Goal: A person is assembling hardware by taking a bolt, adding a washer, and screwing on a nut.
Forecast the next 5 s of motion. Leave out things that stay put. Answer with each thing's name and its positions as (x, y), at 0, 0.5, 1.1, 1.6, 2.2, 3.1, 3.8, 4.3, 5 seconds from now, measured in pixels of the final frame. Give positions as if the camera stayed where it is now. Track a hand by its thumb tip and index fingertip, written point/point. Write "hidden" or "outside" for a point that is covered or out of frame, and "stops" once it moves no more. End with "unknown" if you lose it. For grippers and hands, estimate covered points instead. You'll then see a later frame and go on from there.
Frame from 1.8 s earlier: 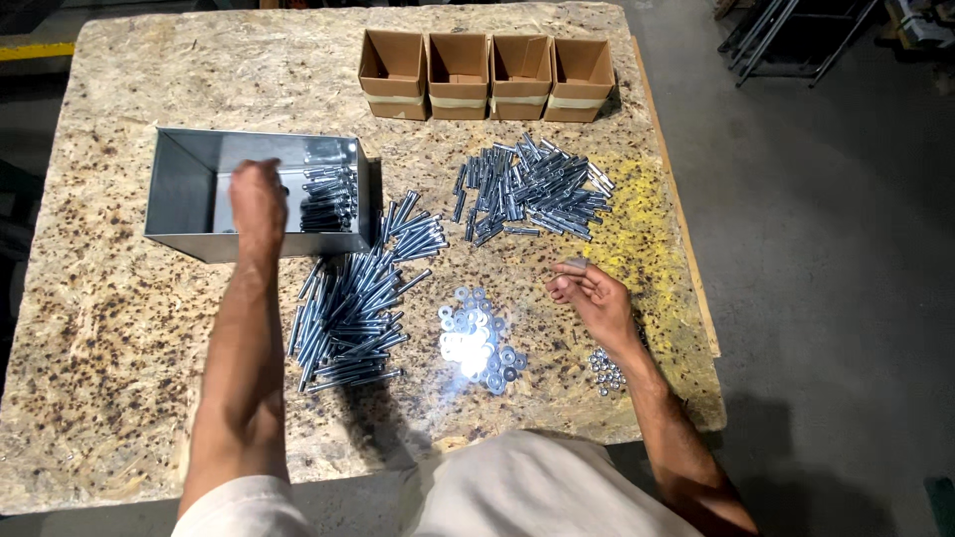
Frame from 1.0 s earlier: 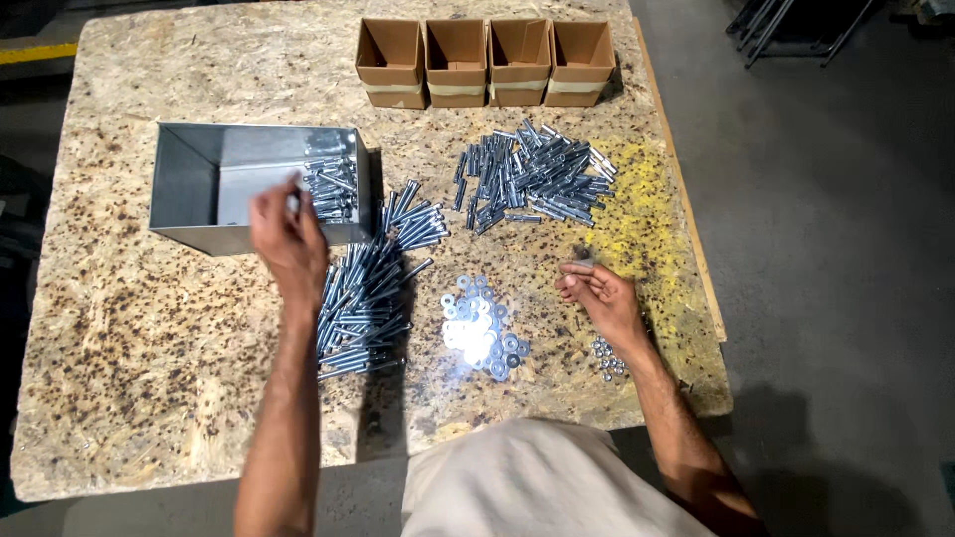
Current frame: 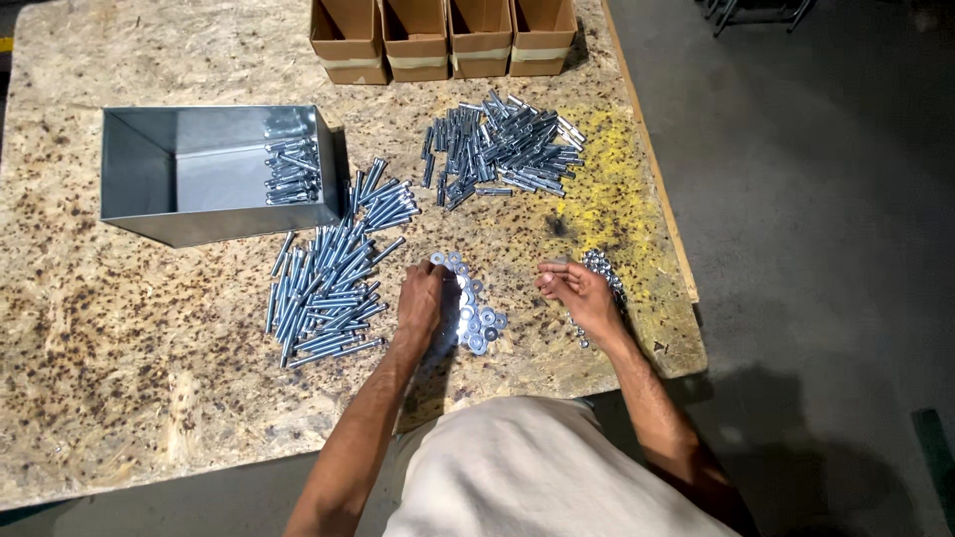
long steel bolt: hidden hidden hidden (415, 242) (465, 241) (460, 240) (449, 240) (451, 235) (458, 236)
slotted metal sleeve: (494, 191) (494, 191) (494, 191) (495, 208) (510, 232) (470, 238) (453, 238) (455, 233) (461, 234)
flat steel washer: hidden (497, 271) (495, 272) (495, 272) hidden hidden (493, 267) (479, 228) (484, 230)
left hand: (435, 289)/(447, 277) (461, 251)/(470, 238) (407, 219)/(410, 211) (406, 237)/(397, 229) (449, 247)/(437, 240) (439, 248)/(431, 239) (425, 246)/(417, 239) (428, 240)/(420, 235) (433, 243)/(426, 235)
right hand: (547, 276)/(541, 266) (512, 285)/(509, 275) (510, 220)/(509, 210) (495, 228)/(499, 216) (510, 237)/(516, 220) (489, 251)/(502, 216) (489, 273)/(491, 265) (485, 238)/(488, 230) (488, 246)/(489, 198)

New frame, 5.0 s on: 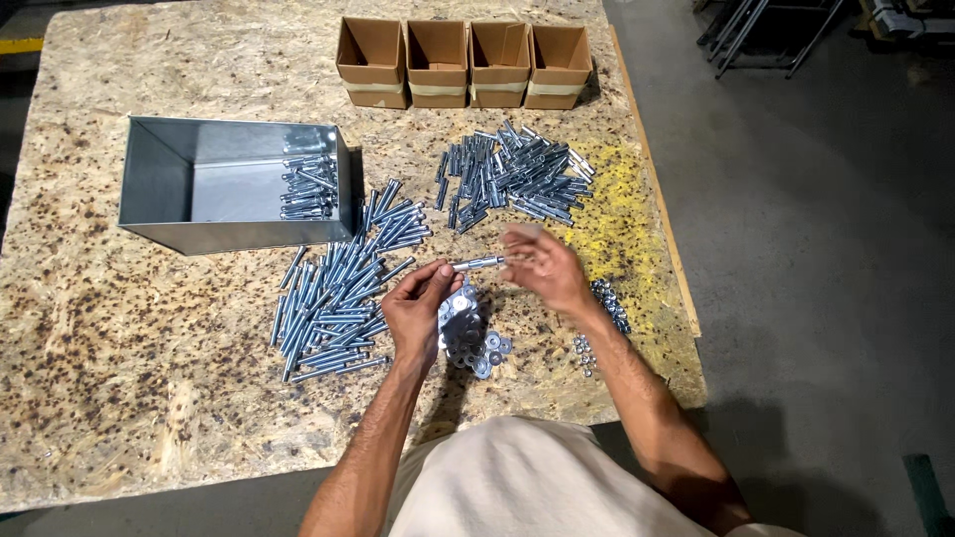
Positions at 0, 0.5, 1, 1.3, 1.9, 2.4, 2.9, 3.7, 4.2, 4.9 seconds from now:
long steel bolt: (473, 264) (465, 264) (467, 263) (477, 264) (481, 264) (483, 264) (484, 265) (486, 266) (488, 261) (345, 172)
slotted metal sleeve: (477, 263) (471, 263) (473, 262) (483, 264) (487, 264) (487, 264) (488, 265) (490, 266) (492, 260) (350, 170)
flat steel washer: (498, 260) (490, 260) (493, 258) (502, 261) (508, 262) (508, 261) (509, 263) (512, 263) (516, 258) (365, 167)
small hex nut: hidden (601, 282) (577, 257) (519, 259) (514, 262) (514, 261) (514, 263) (517, 262) (521, 258) (370, 167)
left hand: (449, 269)/(441, 261) (441, 272)/(433, 263) (443, 269)/(436, 261) (453, 269)/(445, 261) (454, 271)/(447, 261) (457, 270)/(448, 260) (459, 271)/(451, 261) (466, 275)/(456, 263) (468, 279)/(451, 249) (334, 183)/(328, 176)
right hand: (501, 275)/(504, 229) (596, 286)/(597, 278) (578, 267)/(580, 248) (519, 272)/(521, 245) (520, 260)/(515, 264) (512, 274)/(513, 248) (513, 265)/(513, 253) (519, 265)/(517, 255) (522, 259)/(519, 250) (536, 256)/(531, 246)

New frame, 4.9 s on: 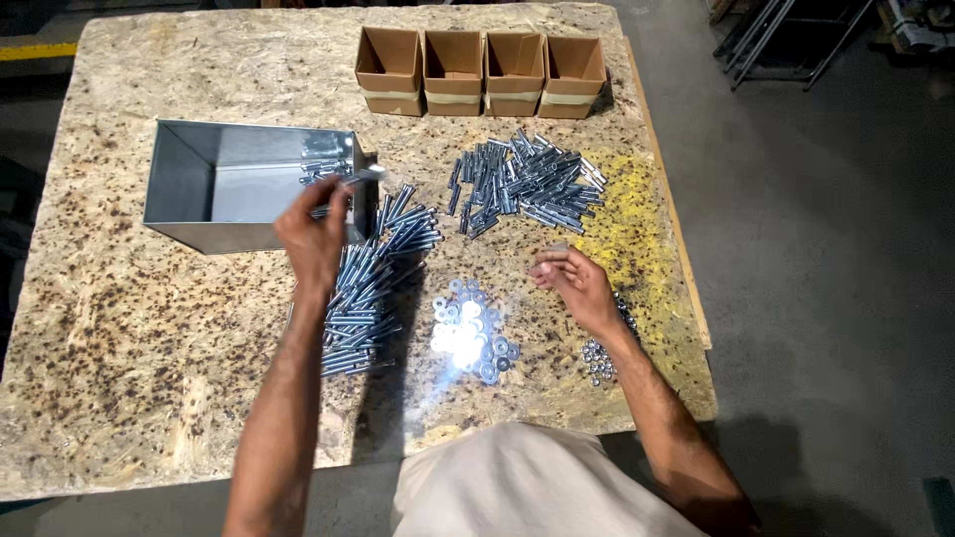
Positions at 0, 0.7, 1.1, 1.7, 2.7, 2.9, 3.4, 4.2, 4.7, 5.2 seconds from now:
long steel bolt: hidden hidden hidden hidden (463, 238) (471, 244) (476, 250) (436, 267) (466, 268) (471, 267)
slotted metal sleeve: hidden hidden hidden hidden (519, 243) (516, 247) (487, 250) (444, 265) (473, 266) (478, 265)
flat steel washer: hidden hidden hidden hidden hidden hidden hidden (506, 334) (500, 265) (502, 266)
left hand: (349, 188)/(343, 181) (312, 203)/(314, 198) (333, 177)/(334, 171) (428, 260)/(427, 259) (436, 240)/(428, 231) (445, 242)/(435, 232) (456, 256)/(447, 240) (417, 274)/(403, 261) (444, 277)/(433, 264) (450, 275)/(438, 261)
right hand: (545, 264)/(540, 254) (621, 271)/(614, 256) (572, 261)/(572, 253) (550, 243)/(554, 228) (543, 254)/(540, 246) (541, 257)/(539, 248) (519, 259)/(527, 233) (505, 341)/(508, 337) (498, 272)/(504, 264) (487, 279)/(517, 229)

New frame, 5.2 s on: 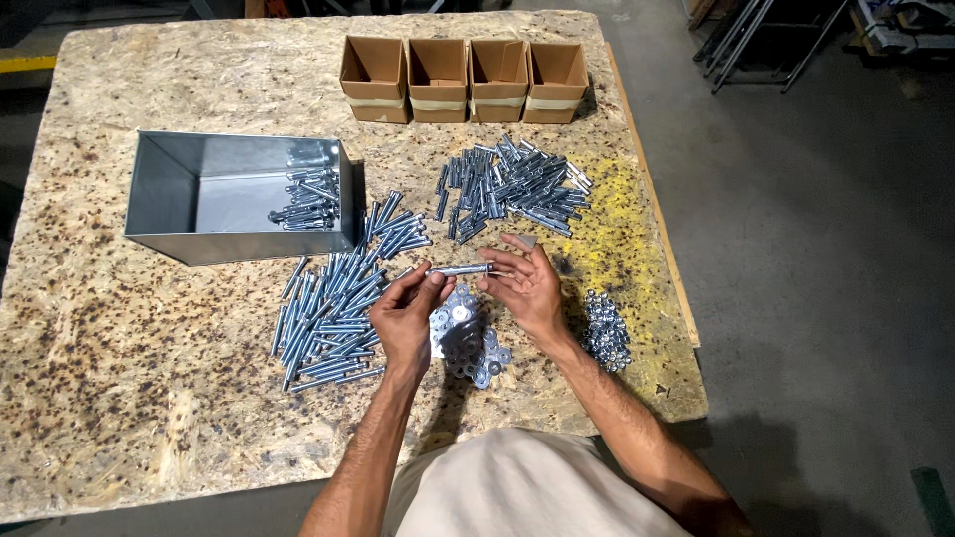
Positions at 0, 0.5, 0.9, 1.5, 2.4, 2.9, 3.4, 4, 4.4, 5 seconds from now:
long steel bolt: (460, 270) (453, 271) (454, 273) (469, 274) (471, 273) (473, 274) (476, 276) (301, 175) (291, 184) hidden
slotted metal sleeve: (467, 268) (460, 270) (461, 271) (475, 274) (477, 273) (479, 273) (482, 275) (307, 173) (297, 184) hidden
small hex nut: hidden hidden (590, 284) (504, 272) (508, 271) (505, 273) (510, 270) hidden hidden hidden
left hand: (440, 278)/(427, 265) (435, 280)/(421, 266) (435, 281)/(422, 267) (448, 282)/(436, 268) (451, 283)/(438, 267) (454, 283)/(441, 268) (458, 287)/(447, 274) (291, 182)/(296, 165) (287, 209)/(304, 210) (321, 202)/(331, 188)
right hand: (476, 282)/(505, 231) (595, 285)/(594, 280) (585, 295)/(584, 289) (507, 281)/(507, 262) (506, 280)/(509, 258) (530, 255)/(523, 299) (509, 275)/(508, 264) (520, 292)/(516, 277) (541, 308)/(537, 292) (538, 307)/(533, 294)

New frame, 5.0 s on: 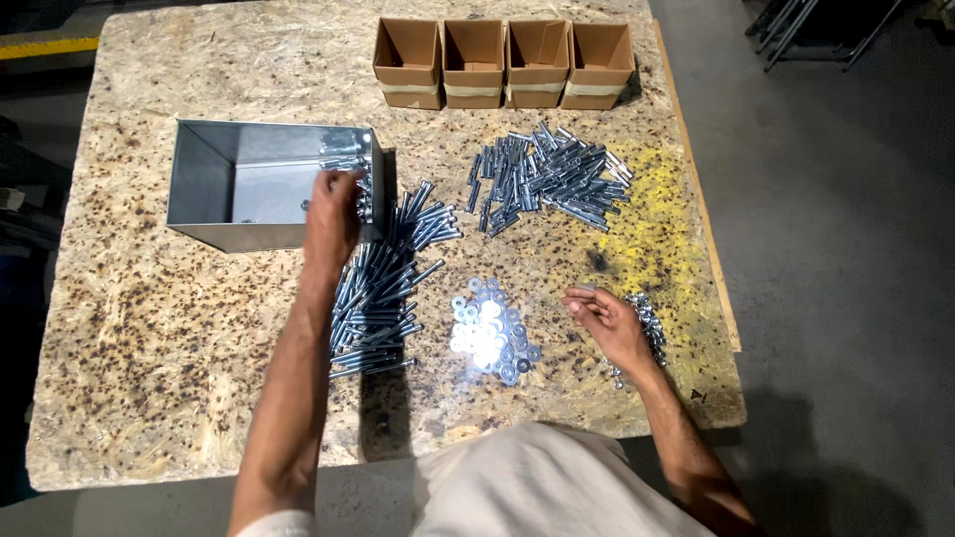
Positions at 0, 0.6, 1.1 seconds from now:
left hand: (355, 192)/(364, 177) (436, 269)/(444, 261) (465, 291)/(460, 275)
right hand: (572, 307)/(568, 292) (579, 326)/(565, 361) (555, 349)/(548, 345)

